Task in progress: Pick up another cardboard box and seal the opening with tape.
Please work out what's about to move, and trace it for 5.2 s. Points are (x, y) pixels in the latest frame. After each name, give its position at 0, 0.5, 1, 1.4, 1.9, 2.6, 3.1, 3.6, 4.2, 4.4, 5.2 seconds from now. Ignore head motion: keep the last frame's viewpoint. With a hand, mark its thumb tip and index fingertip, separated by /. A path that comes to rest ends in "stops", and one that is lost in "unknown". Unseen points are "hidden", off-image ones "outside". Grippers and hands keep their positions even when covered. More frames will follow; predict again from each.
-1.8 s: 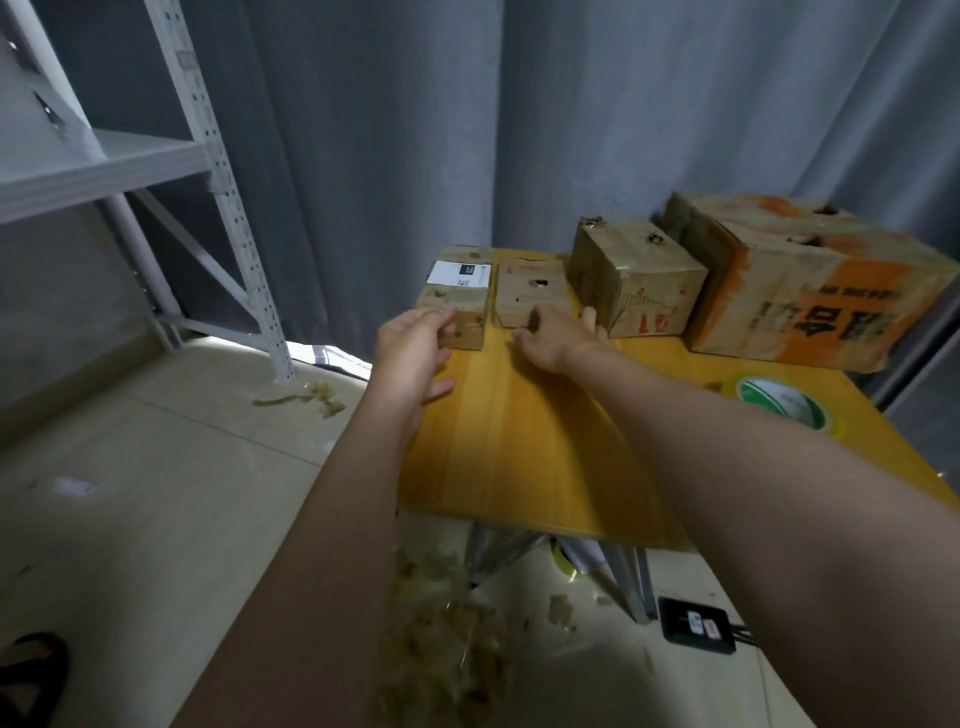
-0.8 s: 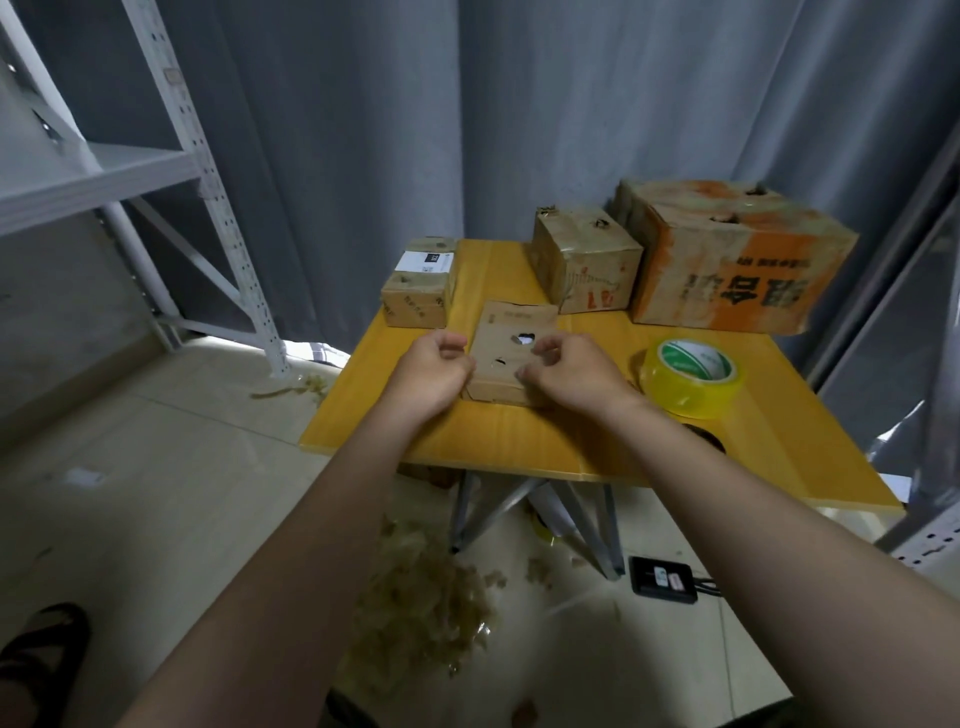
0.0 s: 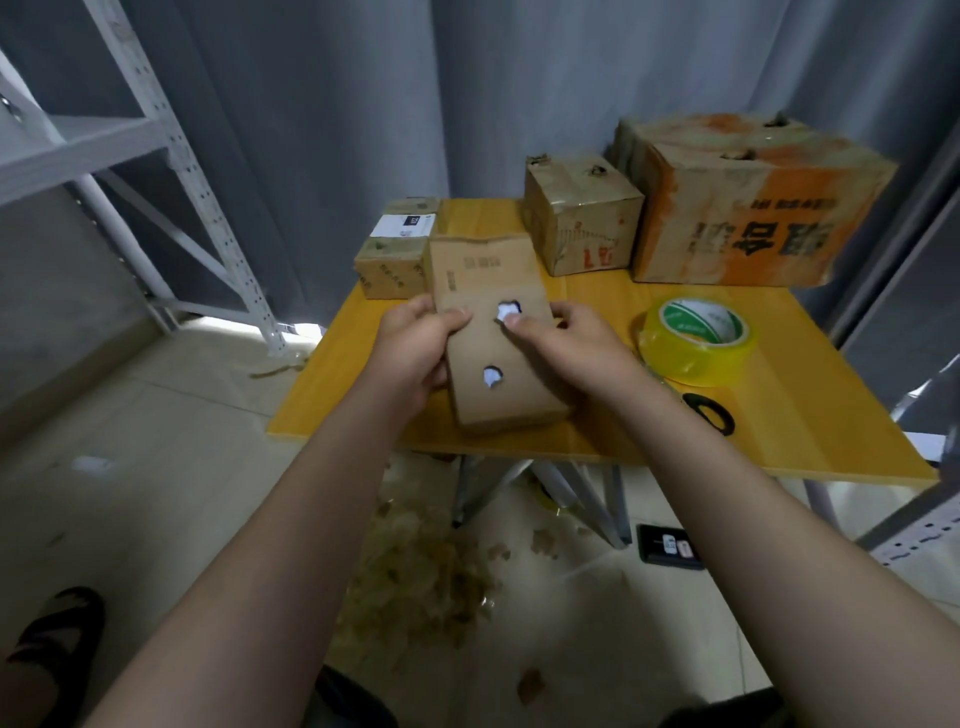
flat cardboard box with two holes: (497, 330) (514, 289) (522, 286) (525, 284) (482, 276) (485, 275) (480, 274) (501, 378) (488, 381) (473, 391) (473, 391)
roll of yellowish packing tape: (698, 339) (698, 339) (698, 339) (698, 339) (698, 339) (698, 339) (698, 339) (698, 339) (677, 322) (607, 274) (548, 396)
left hand: (466, 313)/(469, 302) (475, 286)/(472, 260) (481, 285)/(474, 250) (488, 283)/(478, 247) (456, 278)/(442, 258) (462, 279)/(445, 265) (459, 282)/(439, 272) (517, 337)/(513, 305) (549, 398)/(530, 323) (570, 333)/(550, 282) (558, 327)/(552, 356)
right hand: (503, 313)/(528, 313) (507, 314)/(561, 268) (520, 298)/(550, 275) (524, 296)/(553, 271) (514, 333)/(539, 270) (502, 331)/(544, 275) (516, 327)/(549, 287) (536, 338)/(543, 307) (656, 329)/(645, 267) (602, 274)/(614, 213) (567, 267)/(570, 270)

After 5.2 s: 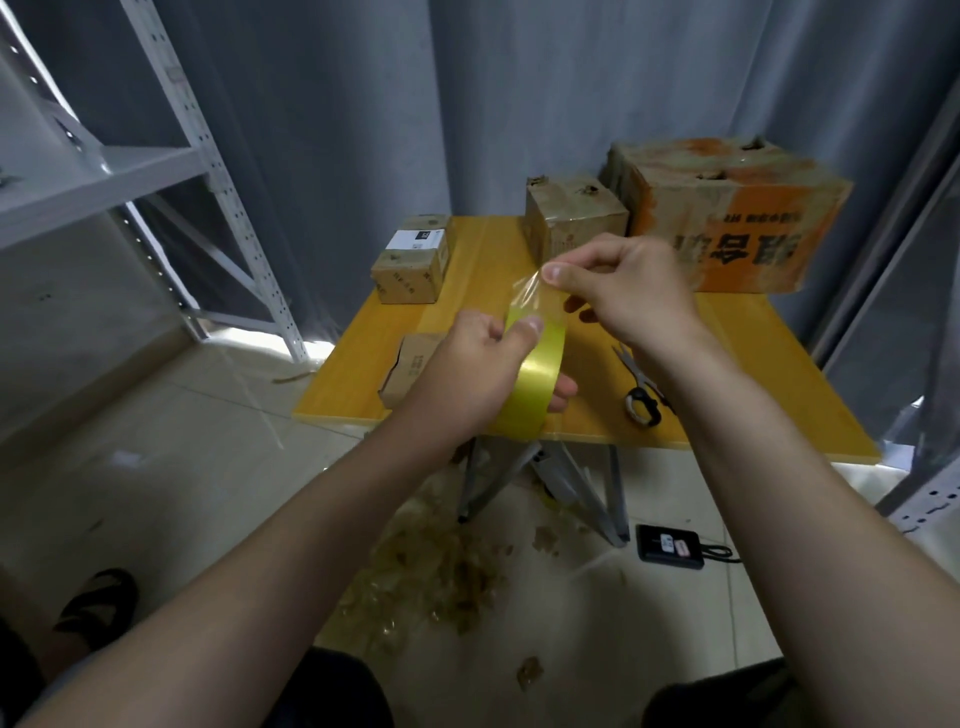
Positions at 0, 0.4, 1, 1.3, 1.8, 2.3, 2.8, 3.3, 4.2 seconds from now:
flat cardboard box with two holes: (420, 369) (420, 369) (420, 369) (420, 369) (420, 369) (420, 369) (457, 396) (464, 410) (464, 410)
roll of yellowish packing tape: (530, 375) (496, 471) (506, 479) (503, 475) (505, 484) (488, 505) (497, 528) (506, 538) (501, 547)
black-handled scissors: (641, 389) (641, 389) (641, 389) (641, 389) (641, 389) (641, 389) (641, 389) (650, 415) (435, 373)
left hand: (534, 315)/(532, 340) (516, 396)/(529, 416) (519, 406)/(531, 419) (519, 406)/(531, 423) (523, 413)/(530, 430) (525, 432)/(532, 452) (521, 457)/(526, 473) (520, 460)/(531, 470) (525, 474)/(530, 487)
right hand: (546, 268)/(548, 271) (525, 300)/(528, 305) (513, 320)/(522, 329) (522, 317)/(526, 327) (513, 325)/(521, 301) (483, 377)/(506, 336) (481, 383)/(504, 340) (649, 398)/(676, 409) (462, 375)/(470, 376)

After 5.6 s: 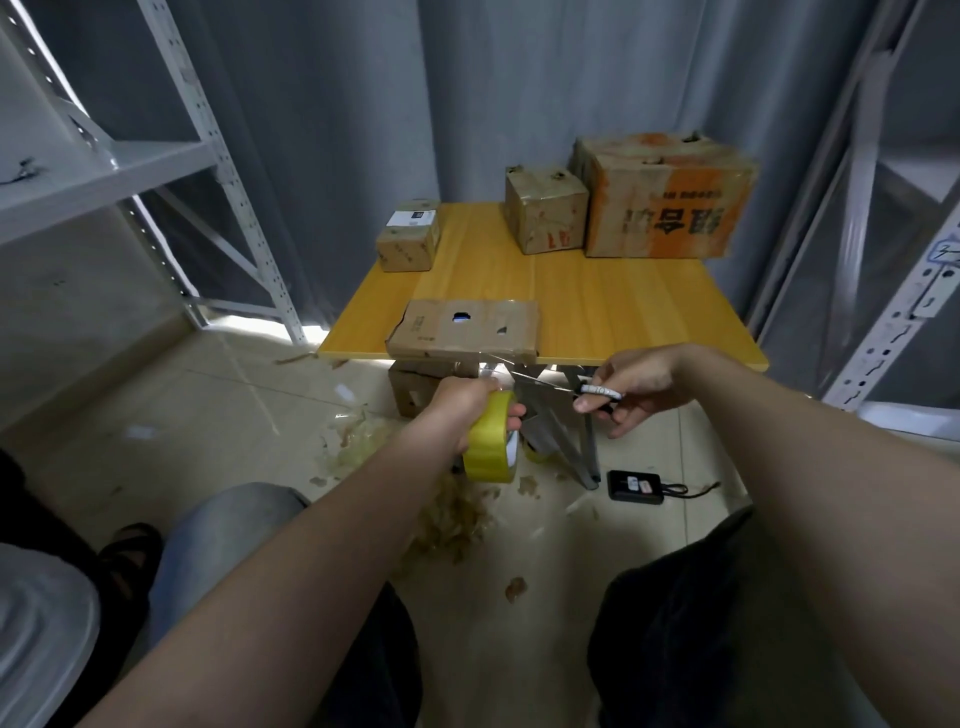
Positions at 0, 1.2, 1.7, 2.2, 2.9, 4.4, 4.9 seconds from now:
roll of yellowish packing tape: (490, 435) (488, 440) (486, 467) (483, 472) (479, 463) (479, 418) (496, 424)
black-handled scissors: (570, 389) (542, 382) (544, 402) (536, 300) (610, 335) stops
left hand: (496, 384)/(506, 396) (493, 388)/(503, 401) (497, 418)/(502, 433) (508, 423)/(512, 435) (510, 412)/(508, 434) (491, 367)/(492, 365) (502, 382)/(510, 380)
right hand: (579, 419)/(591, 418) (550, 406)/(567, 404) (551, 426)/(571, 419) (538, 321)/(535, 331) (478, 303)/(489, 295) (489, 338)/(493, 339) (490, 367)/(496, 373)

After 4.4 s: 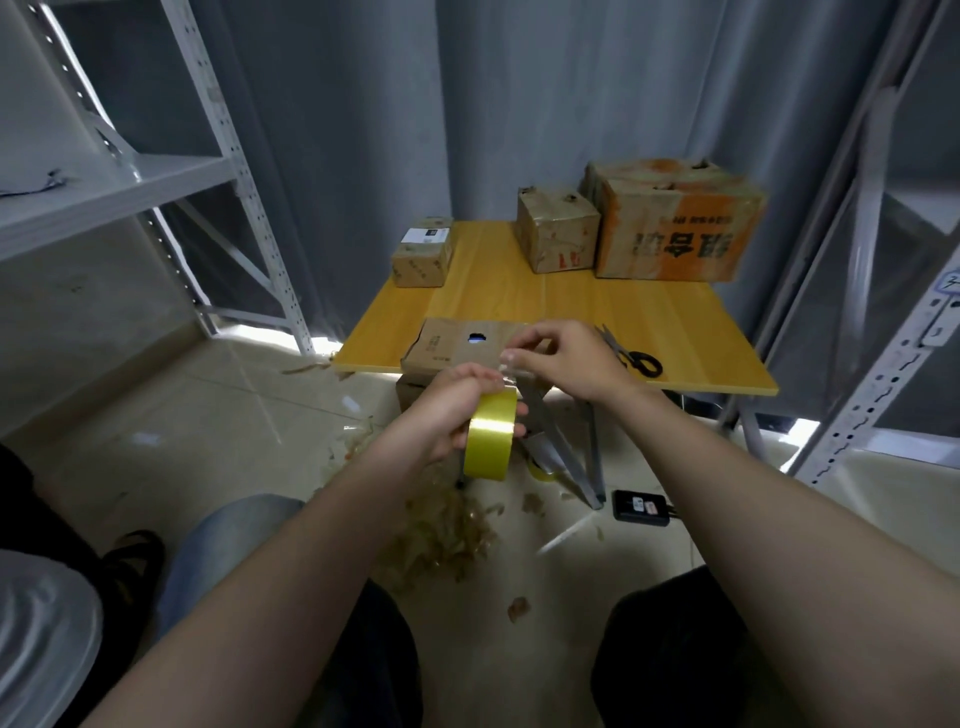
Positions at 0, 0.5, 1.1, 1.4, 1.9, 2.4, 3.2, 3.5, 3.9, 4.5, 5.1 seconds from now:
roll of yellowish packing tape: (490, 434) (507, 440) (496, 449) (508, 438) (507, 459) (497, 440) (506, 460) (507, 457) (516, 444) (532, 435) (526, 439)
left hand: (503, 383)/(504, 381) (514, 398)/(522, 397) (503, 400)/(499, 399) (529, 396)/(524, 387) (517, 387)/(520, 407) (511, 375)/(516, 400) (518, 401)/(520, 421) (519, 403)/(521, 419) (519, 398)/(517, 399) (517, 433)/(512, 399) (477, 386)/(499, 349)
right hand: (502, 355)/(506, 357) (502, 384)/(508, 390) (505, 362)/(511, 371) (518, 329)/(527, 343) (526, 278)/(532, 293) (519, 298)/(529, 308) (498, 318)/(512, 331) (500, 318)/(523, 337) (536, 275)/(544, 303) (521, 409)/(533, 429) (517, 407)/(511, 427)

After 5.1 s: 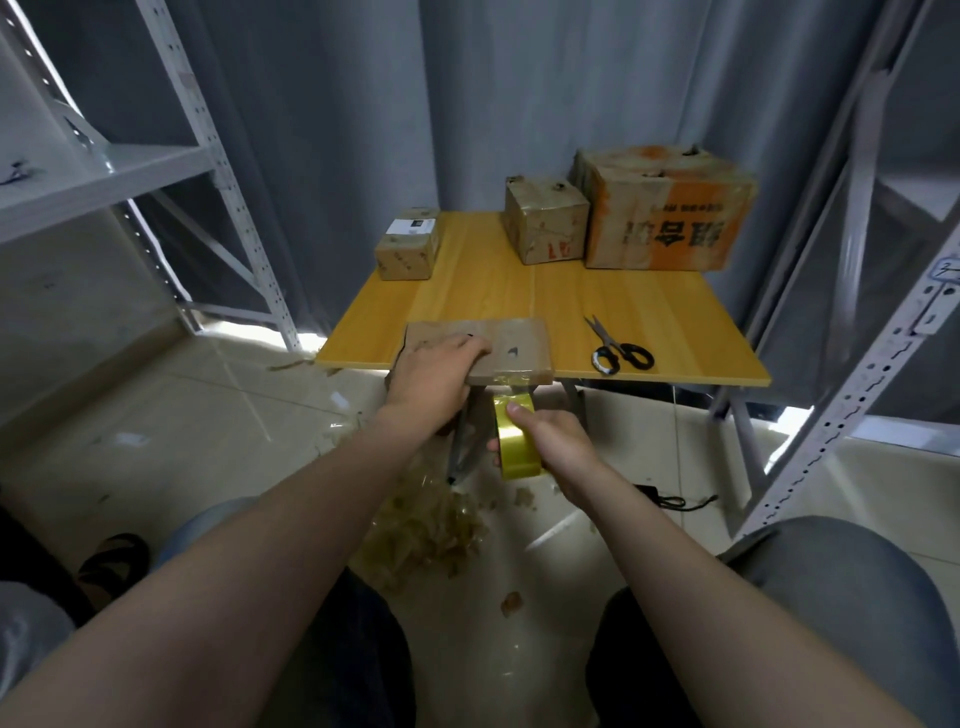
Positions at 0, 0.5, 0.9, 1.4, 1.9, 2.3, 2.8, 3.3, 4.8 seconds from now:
flat cardboard box with two holes: (478, 351) (465, 323) (465, 327) (463, 327) (463, 319) (460, 318) (464, 314) (460, 340) (466, 350)
roll of yellowish packing tape: (516, 435) (516, 356) (515, 378) (512, 370) (505, 350) (503, 345) (510, 371) (507, 373) (515, 419)
left hand: (465, 382)/(487, 344) (470, 309)/(484, 280) (470, 304)/(483, 276) (463, 296)/(479, 274) (459, 376)/(456, 266) (457, 374)/(461, 265) (457, 371)/(461, 262) (456, 392)/(458, 294) (446, 384)/(465, 339)
right hand: (507, 403)/(501, 424) (512, 333)/(509, 344) (514, 339)/(513, 365) (507, 351)/(499, 351) (503, 317)/(492, 327) (501, 316)/(486, 330) (507, 345)/(501, 360) (505, 339)/(499, 359) (518, 386)/(508, 409)

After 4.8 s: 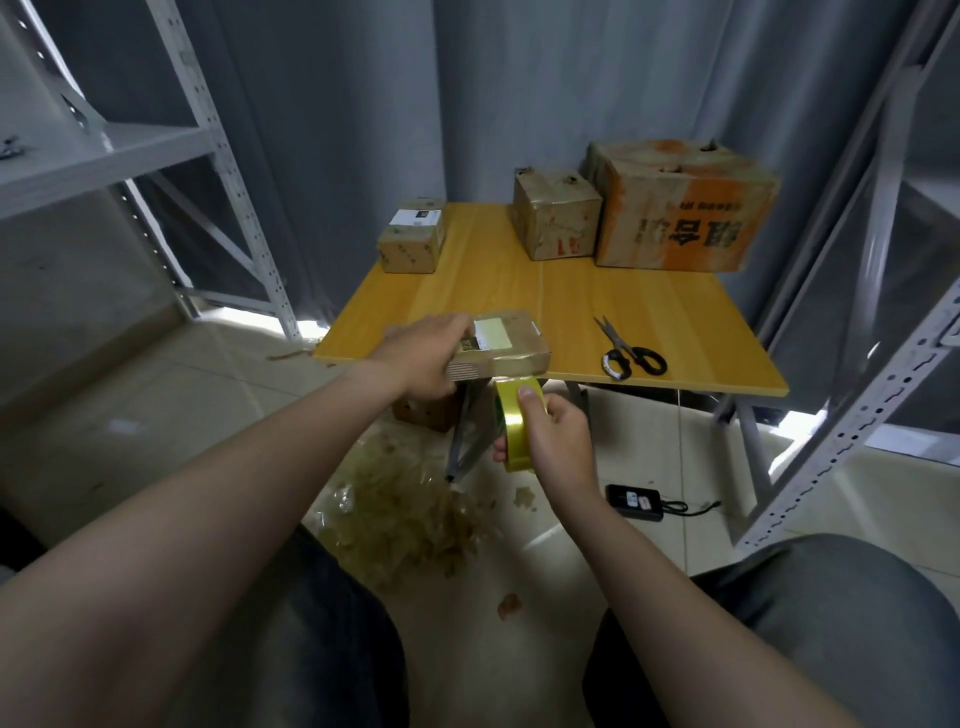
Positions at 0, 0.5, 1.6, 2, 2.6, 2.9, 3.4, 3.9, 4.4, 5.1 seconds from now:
flat cardboard box with two holes: (471, 348) (477, 327) (479, 311) (479, 326) (476, 322) (476, 322) (483, 337) stops
roll of yellowish packing tape: (521, 423) (535, 346) (532, 374) (535, 362) (533, 347) (528, 333) (534, 407) (534, 411) (519, 447) (508, 444)
left hand: (449, 384)/(470, 336) (487, 327)/(478, 293) (494, 278)/(496, 261) (491, 284)/(492, 270) (489, 380)/(488, 272) (489, 376)/(485, 277) (484, 382)/(487, 294) (489, 388)/(490, 313) (488, 376)/(494, 313) (513, 390)/(516, 404)
right hand: (524, 389)/(513, 412) (542, 296)/(527, 313) (537, 326)/(520, 359) (532, 324)/(514, 339) (528, 302)/(515, 326) (528, 302)/(515, 323) (533, 353)/(522, 388) (532, 372)/(518, 393) (527, 405)/(504, 434) (523, 398)/(516, 421)

